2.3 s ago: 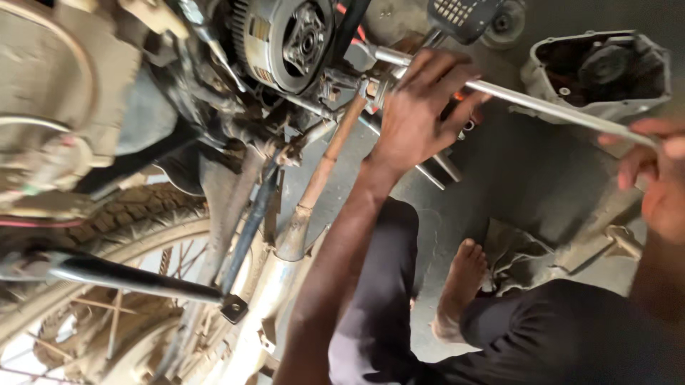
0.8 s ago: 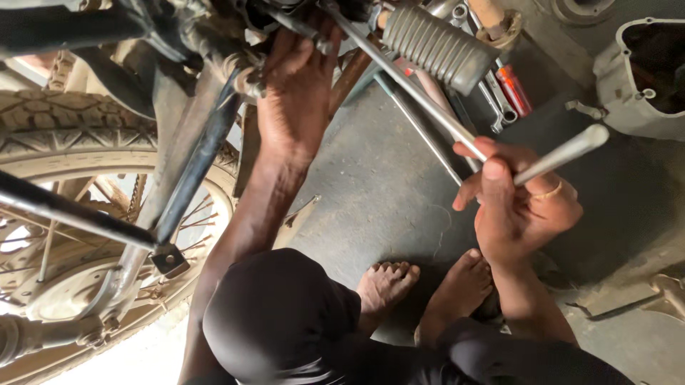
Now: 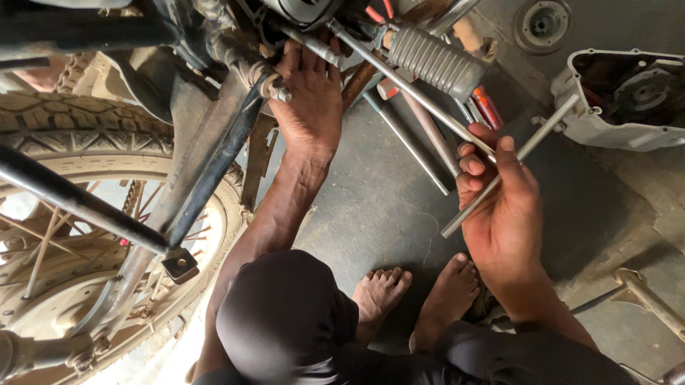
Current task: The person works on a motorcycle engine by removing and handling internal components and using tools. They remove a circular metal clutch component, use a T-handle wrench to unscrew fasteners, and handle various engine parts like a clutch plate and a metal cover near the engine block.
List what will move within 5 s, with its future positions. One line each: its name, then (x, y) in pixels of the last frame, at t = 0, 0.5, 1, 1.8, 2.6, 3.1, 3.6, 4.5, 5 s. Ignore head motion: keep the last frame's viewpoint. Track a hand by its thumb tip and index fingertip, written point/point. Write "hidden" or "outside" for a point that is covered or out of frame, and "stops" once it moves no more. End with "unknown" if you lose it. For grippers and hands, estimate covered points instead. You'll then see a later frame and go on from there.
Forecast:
steel T-handle socket wrench: (439, 113) (434, 106) (421, 107) (423, 117) (503, 132) (559, 109) (520, 110) (435, 99) (432, 97)
left hand: (282, 55)/(299, 33) (278, 59)/(299, 31) (287, 61)/(296, 46) (289, 59)/(301, 53) (338, 49)/(352, 16) (335, 48)/(349, 11) (327, 53)/(341, 24) unknown
right hand: (515, 141)/(479, 130) (502, 136)/(474, 127) (484, 146)/(463, 140) (470, 159)/(458, 146) (540, 198)/(505, 162) (600, 160)/(546, 129) (574, 148)/(525, 129) (509, 143)/(506, 134) (501, 137)/(499, 146)

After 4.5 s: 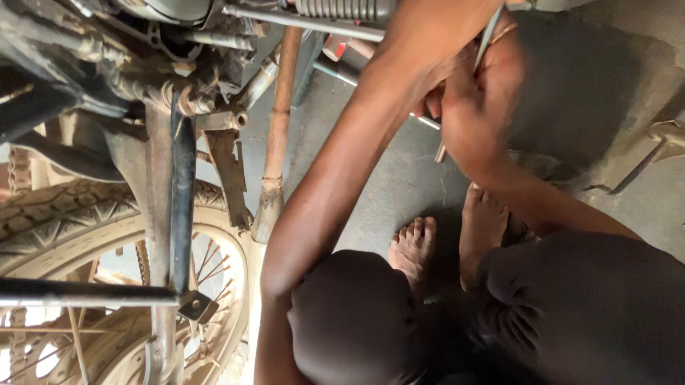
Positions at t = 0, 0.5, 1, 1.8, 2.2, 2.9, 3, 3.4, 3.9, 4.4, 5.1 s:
steel T-handle socket wrench: (364, 33) (359, 32) (355, 27) (350, 27) (356, 30) (386, 32) (385, 33) (379, 27) (333, 25) (346, 43) (374, 35)
right hand: (459, 42)/(452, 34) (446, 39)/(449, 50) (441, 36)/(447, 50) (472, 4)/(463, 5) outside outside outside (399, 201)/(397, 167) (414, 71)/(387, 48) (414, 140)/(408, 121) outside

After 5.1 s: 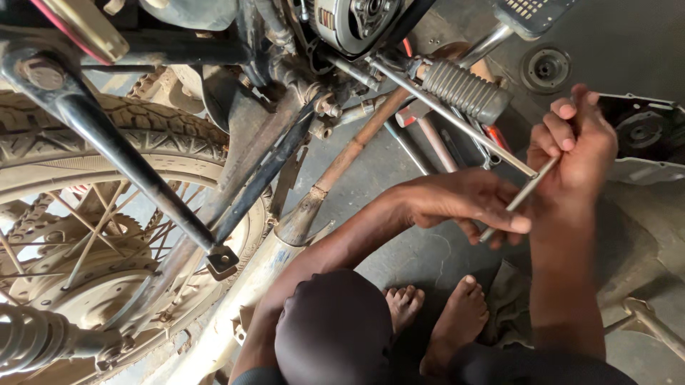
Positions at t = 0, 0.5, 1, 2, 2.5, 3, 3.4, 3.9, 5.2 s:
steel T-handle socket wrench: (471, 130) (466, 124) (471, 128) (485, 193) (465, 172) (481, 147) (475, 141) (473, 125) (463, 116)
left hand: (524, 220)/(514, 224) (521, 188)/(524, 167) (521, 154)/(549, 168) (472, 187)/(476, 183) (446, 160)/(449, 157) (439, 126)/(448, 116) (424, 106)/(443, 102) (427, 95)/(437, 104) (420, 81)/(434, 101)
right hand: (597, 92)/(578, 95) (535, 191)/(533, 153) (617, 171)/(625, 144) (578, 126)/(589, 107) (516, 219)/(515, 188) (549, 211)/(537, 189) (525, 195)/(516, 171) (551, 163)/(524, 154) (539, 160)/(512, 152)

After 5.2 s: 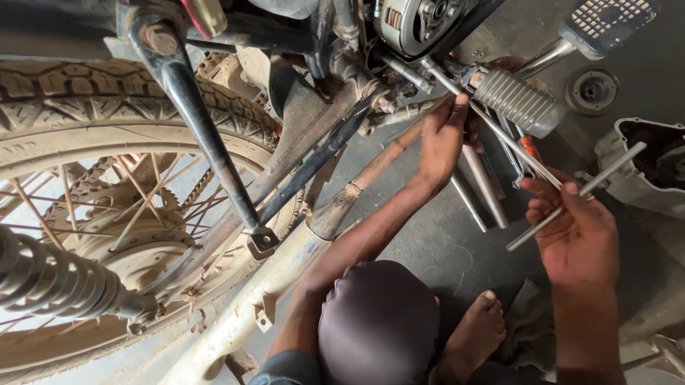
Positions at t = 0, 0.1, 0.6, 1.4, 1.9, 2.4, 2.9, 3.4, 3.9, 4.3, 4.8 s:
steel T-handle socket wrench: (503, 134) (505, 131) (509, 132) (525, 122) (512, 127) (497, 139) (505, 134) (501, 124) (520, 136) (520, 141) (525, 141)
left hand: (463, 95)/(474, 116) (463, 93)/(475, 115) (459, 84)/(470, 114) (461, 79)/(479, 103) (459, 81)/(476, 104) (450, 87)/(464, 100) (454, 84)/(467, 101) (642, 211)/(674, 163) (683, 186)/(663, 208) (561, 266)/(528, 261) (526, 262)/(566, 249)
right hand: (577, 184)/(548, 173) (576, 180)/(547, 168) (565, 185)/(551, 166) (603, 164)/(571, 151) (570, 177)/(556, 158) (528, 197)/(528, 170) (550, 186)/(540, 164) (565, 187)/(594, 163) (627, 141)/(605, 141) outside outside

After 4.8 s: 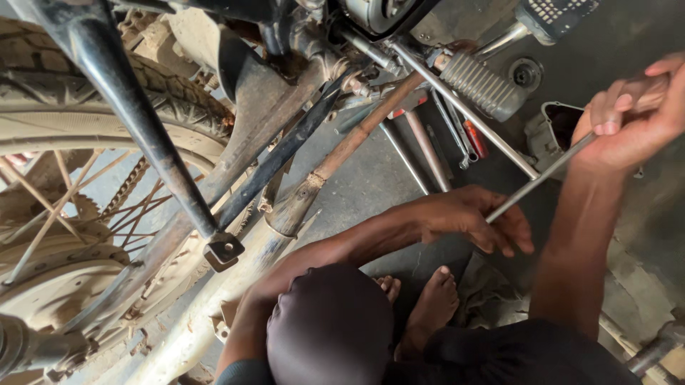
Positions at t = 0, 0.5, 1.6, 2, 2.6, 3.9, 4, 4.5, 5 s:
steel T-handle socket wrench: (482, 126) (484, 137) (462, 118) (493, 112) (492, 121) (484, 126) (483, 123) (460, 123) (465, 118)
left hand: (487, 246)/(521, 231) (575, 163)/(590, 157) (535, 186)/(526, 187) (507, 205)/(516, 187) (519, 180)/(533, 166) (492, 156)/(491, 192) (494, 150)/(500, 184) (517, 125)/(528, 141) (539, 154)/(525, 205)
right hand: outside/(651, 87) (445, 246)/(443, 232) (533, 110)/(538, 102) (572, 109)/(587, 99) (577, 199)/(579, 162) (629, 62)/(606, 60) (608, 85)/(587, 71) (631, 155)/(596, 135) (572, 108)/(557, 107)

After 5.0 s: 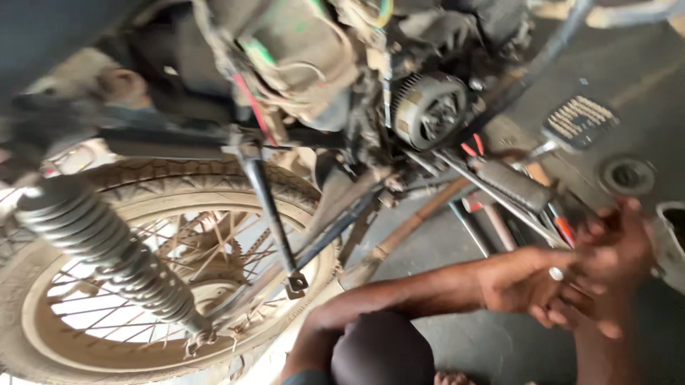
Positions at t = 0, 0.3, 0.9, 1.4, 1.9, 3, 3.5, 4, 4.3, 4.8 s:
steel T-handle socket wrench: (514, 207) (500, 210) (483, 215) (491, 198) (488, 198) (519, 220) (521, 215) (526, 213) (528, 227) (523, 222)
left hand: (583, 244)/(590, 300) (550, 290)/(570, 282) (573, 271)/(585, 264) (569, 261)/(586, 258) (540, 243)/(572, 245) (548, 325)/(572, 301) (579, 280)/(582, 269) (588, 277)/(592, 273) (551, 232)/(552, 229) (541, 315)/(521, 328)
right hand: (640, 203)/(622, 201) (644, 170)/(631, 173) (511, 207)/(504, 189) (451, 279)/(439, 231) (537, 248)/(518, 213) (652, 179)/(636, 169) (565, 270)/(558, 224) (655, 237)/(605, 213) (633, 242)/(591, 223) outside/(679, 199)

